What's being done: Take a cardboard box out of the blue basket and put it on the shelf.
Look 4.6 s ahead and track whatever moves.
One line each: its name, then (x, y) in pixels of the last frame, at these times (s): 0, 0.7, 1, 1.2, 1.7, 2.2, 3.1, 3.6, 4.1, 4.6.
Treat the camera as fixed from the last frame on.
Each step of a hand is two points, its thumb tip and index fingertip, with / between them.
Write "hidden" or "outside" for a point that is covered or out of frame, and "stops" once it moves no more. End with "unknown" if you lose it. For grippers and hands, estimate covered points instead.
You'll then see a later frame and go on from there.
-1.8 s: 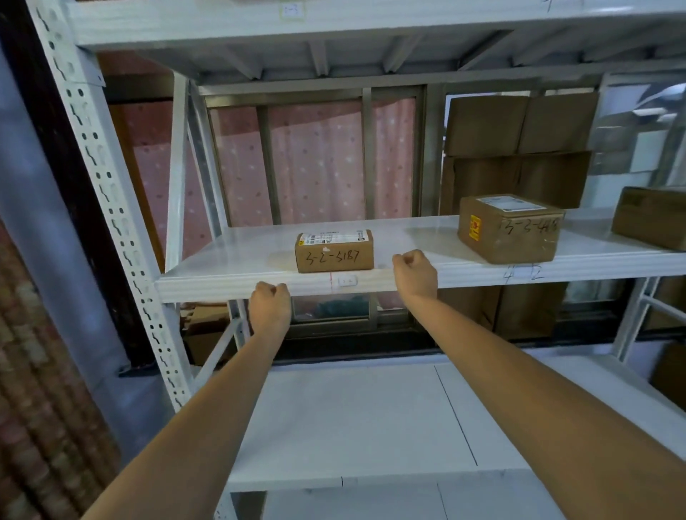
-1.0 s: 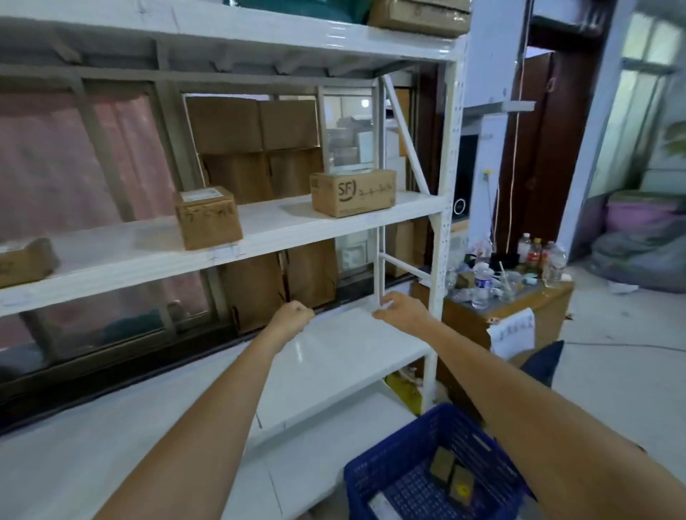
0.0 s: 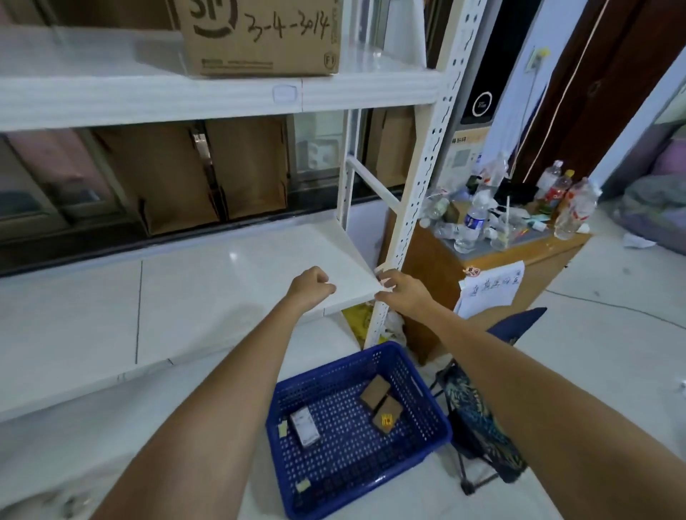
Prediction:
small cardboard box marked 4-2-2009: (304, 427) (304, 427) (304, 427) (304, 427) (308, 430) (325, 390) (363, 194) (163, 240) outside outside
left hand: (334, 287)/(328, 282) (317, 377)/(316, 379) (303, 423)/(303, 426) (303, 428)/(297, 431) (304, 428)/(299, 427) (322, 394)/(316, 396) (350, 171)/(334, 199) (75, 214)/(77, 258) outside outside
right hand: (375, 296)/(379, 280) (344, 357)/(342, 347) (331, 402)/(329, 393) (322, 417)/(324, 405) (312, 429)/(315, 428) (332, 386)/(336, 382) (386, 156)/(364, 172) (220, 181)/(206, 197) outside outside

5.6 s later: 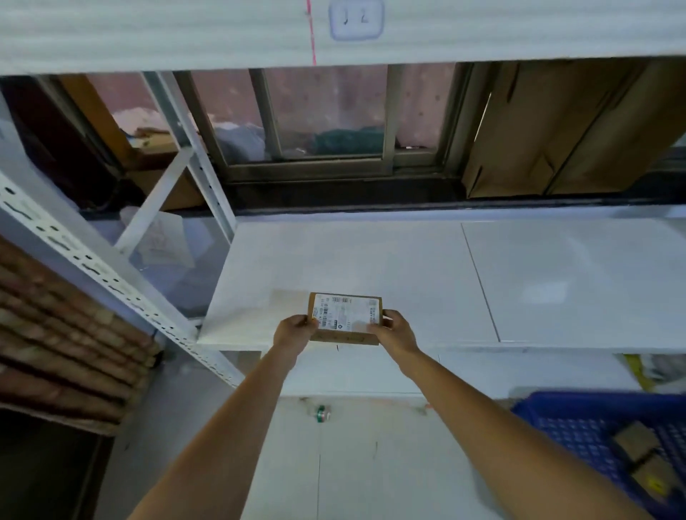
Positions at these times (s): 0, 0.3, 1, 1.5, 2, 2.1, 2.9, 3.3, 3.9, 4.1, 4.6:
left hand: (315, 322)/(316, 322) (311, 329)/(312, 330) (306, 325)/(298, 313) (532, 357)/(519, 338) outside outside outside outside outside/(683, 480) (659, 476)/(638, 472) (643, 475)/(634, 471)
right hand: (365, 328)/(374, 316) (363, 332)/(366, 319) (395, 340)/(407, 319) (600, 382)/(604, 344) outside outside outside outside outside (685, 468)/(681, 463) (668, 467)/(667, 465)

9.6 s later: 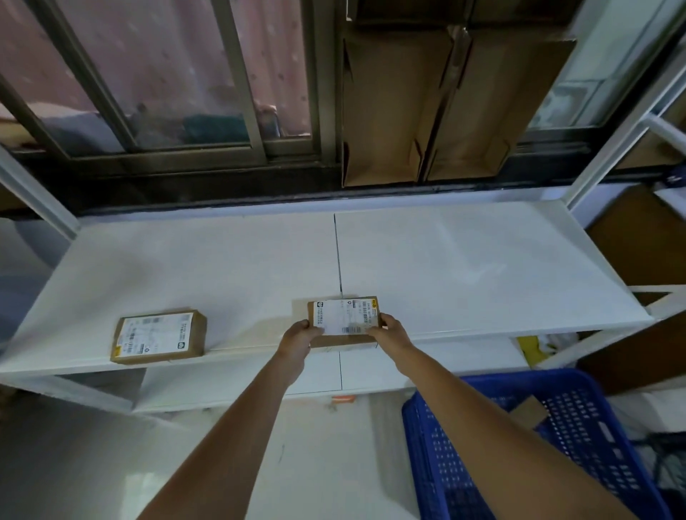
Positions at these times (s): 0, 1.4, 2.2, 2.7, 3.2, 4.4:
small cardboard box marked 2-3-8160: (528, 413) (528, 413) (528, 413) (528, 423) (572, 418) hidden
left hand: (324, 332)/(324, 326) outside/(678, 376) (532, 431)/(537, 436) (518, 427)/(509, 422) (556, 409)/(546, 411) unknown
right hand: (371, 332)/(368, 320) outside (564, 431)/(560, 420) (538, 416)/(542, 408) (590, 404)/(588, 405) outside

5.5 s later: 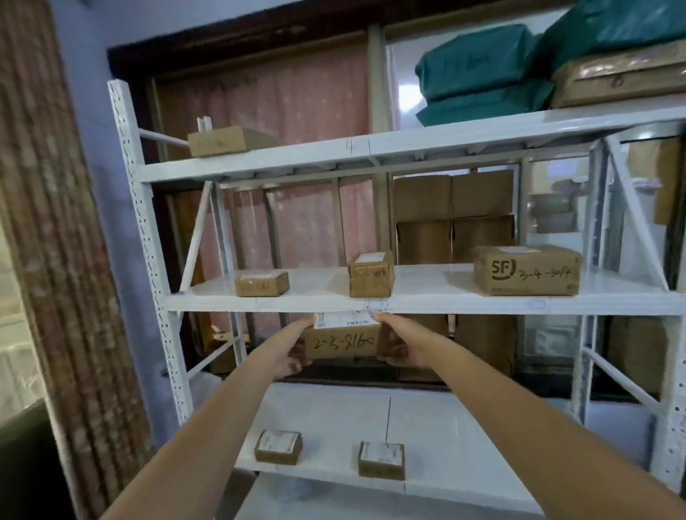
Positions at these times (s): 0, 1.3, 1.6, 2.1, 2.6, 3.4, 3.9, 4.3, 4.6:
small cardboard box marked 2-3-8160: (345, 336) (354, 122) (354, 122) (360, 121) stops
flat cardboard box marked 1-3-1002: (228, 142) (228, 142) (228, 142) (228, 142) (228, 142) (228, 142) (206, 148) (211, 147) (224, 146)
left hand: (318, 318)/(316, 333) (330, 122)/(328, 126) (331, 130)/(328, 129) (320, 134)/(319, 132) (228, 125)/(224, 117) (187, 166)/(190, 149) (195, 171)/(201, 150) (199, 172)/(204, 155) (218, 142)/(215, 130)
right hand: (372, 316)/(374, 330) (372, 120)/(378, 123) (373, 126)/(381, 125) (381, 122)/(392, 111) (305, 129)/(311, 118) (236, 156)/(237, 136) (245, 164)/(244, 144) (244, 165)/(243, 145) (265, 137)/(270, 121)

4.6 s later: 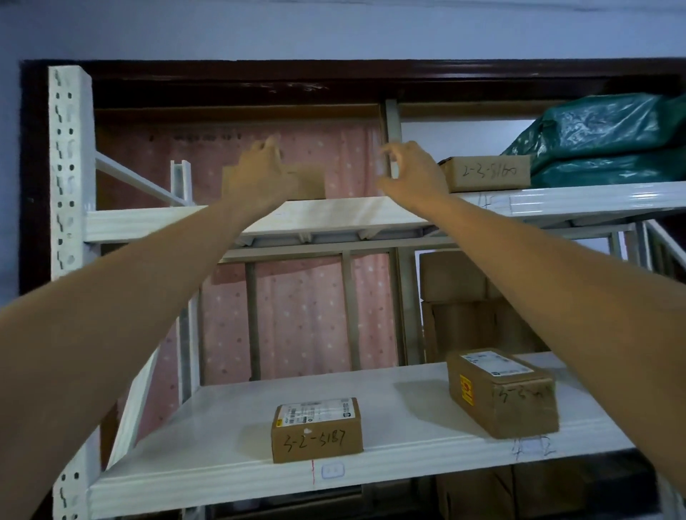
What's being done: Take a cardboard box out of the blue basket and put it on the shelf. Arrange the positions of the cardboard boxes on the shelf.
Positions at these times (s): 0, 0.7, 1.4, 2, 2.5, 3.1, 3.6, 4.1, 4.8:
small cardboard box marked 2-3-8160: (486, 174) (456, 174) (436, 176) (436, 176) hidden hidden hidden hidden hidden
left hand: (291, 177)/(279, 160) (455, 176)/(423, 185) (440, 188)/(427, 187) (304, 390)/(287, 393) (282, 453)/(270, 440) (289, 418)/(270, 392) (498, 405)/(456, 379) (505, 425)/(470, 412) (498, 420)/(467, 411)
right hand: (378, 176)/(381, 155) (518, 176)/(517, 173) (534, 177)/(541, 168) (359, 399)/(366, 370) (349, 444)/(358, 411) (363, 418)/(373, 387) (545, 346)/(553, 330) (540, 423)/(533, 409) (539, 421)/(533, 406)

